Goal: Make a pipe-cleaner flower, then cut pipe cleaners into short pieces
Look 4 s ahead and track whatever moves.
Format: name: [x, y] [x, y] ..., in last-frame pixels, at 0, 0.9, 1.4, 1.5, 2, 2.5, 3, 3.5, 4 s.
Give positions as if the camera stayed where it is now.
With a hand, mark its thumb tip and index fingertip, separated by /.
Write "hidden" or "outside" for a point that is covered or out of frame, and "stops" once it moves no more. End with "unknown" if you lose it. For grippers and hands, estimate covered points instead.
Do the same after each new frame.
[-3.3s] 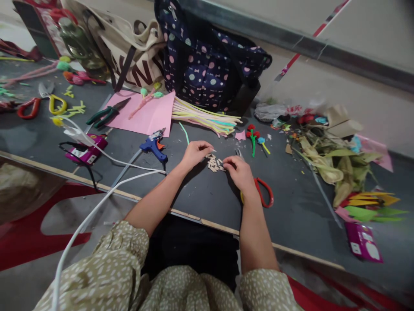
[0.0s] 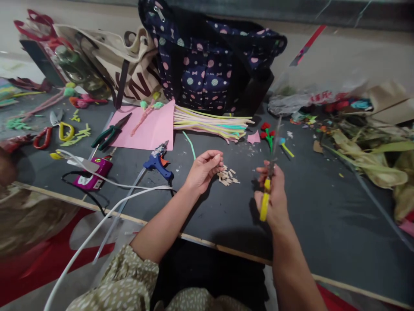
scissors with red and yellow handles: hidden [244, 179] [243, 178] [243, 179] [243, 179] [242, 178] [240, 175] [237, 168] [238, 169]
left hand: [223, 157]/[221, 155] [228, 162]/[223, 158] [227, 162]/[222, 158] [227, 162]/[222, 158] [226, 163]/[221, 159] [225, 162]/[218, 160] [221, 157]/[215, 156] stops

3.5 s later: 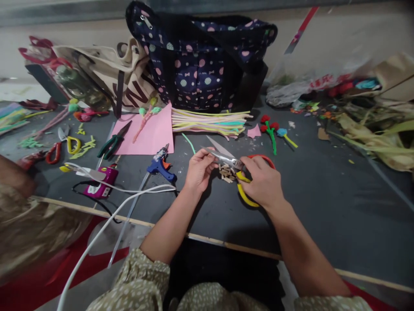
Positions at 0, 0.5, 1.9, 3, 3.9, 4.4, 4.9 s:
short beige pipe-cleaner piece: [215, 158] [217, 159] [215, 161] [213, 154] [213, 154] [209, 150] [209, 153]
left hand: [218, 154]/[212, 152] [219, 156]/[214, 152] [218, 156]/[210, 157] [213, 150]/[207, 150] [213, 151]/[211, 148] [208, 150]/[208, 146] [209, 152]/[209, 148]

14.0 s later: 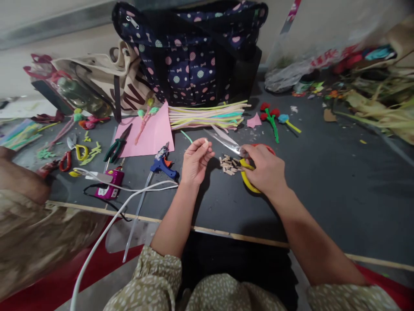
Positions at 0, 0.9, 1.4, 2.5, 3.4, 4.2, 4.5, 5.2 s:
short beige pipe-cleaner piece: [207, 142] [208, 144] hidden [207, 151] [210, 151] [209, 146] stops
left hand: [209, 144]/[206, 141] [210, 145]/[207, 141] [224, 161]/[230, 143] [210, 148]/[204, 144] [212, 149]/[205, 145] [212, 147]/[206, 144] [210, 146]/[205, 142] [209, 146]/[207, 140]

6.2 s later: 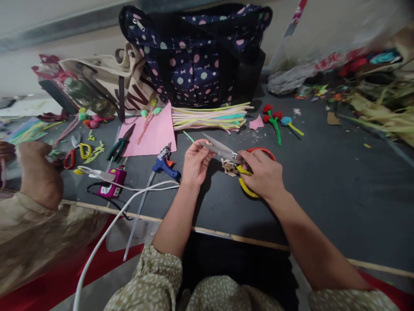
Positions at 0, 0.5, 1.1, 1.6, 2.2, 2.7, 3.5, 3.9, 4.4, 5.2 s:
scissors with red and yellow handles: [237, 159] [236, 158] [238, 158] [242, 154] [245, 152] [240, 156] [243, 154] [240, 157] stops
left hand: [211, 146]/[205, 144] [213, 147]/[205, 145] [211, 146]/[206, 144] [216, 148]/[213, 144] [209, 144]/[206, 139] [207, 144]/[205, 140] [209, 144]/[206, 143] [208, 143]/[203, 143] [209, 145]/[203, 143] [211, 147]/[206, 142]
right hand: [246, 165]/[238, 155] [245, 165]/[237, 156] [246, 164]/[239, 155] [250, 163]/[243, 151] [251, 163]/[246, 150] [249, 163]/[242, 153] [250, 163]/[243, 152] [249, 163]/[241, 154] stops

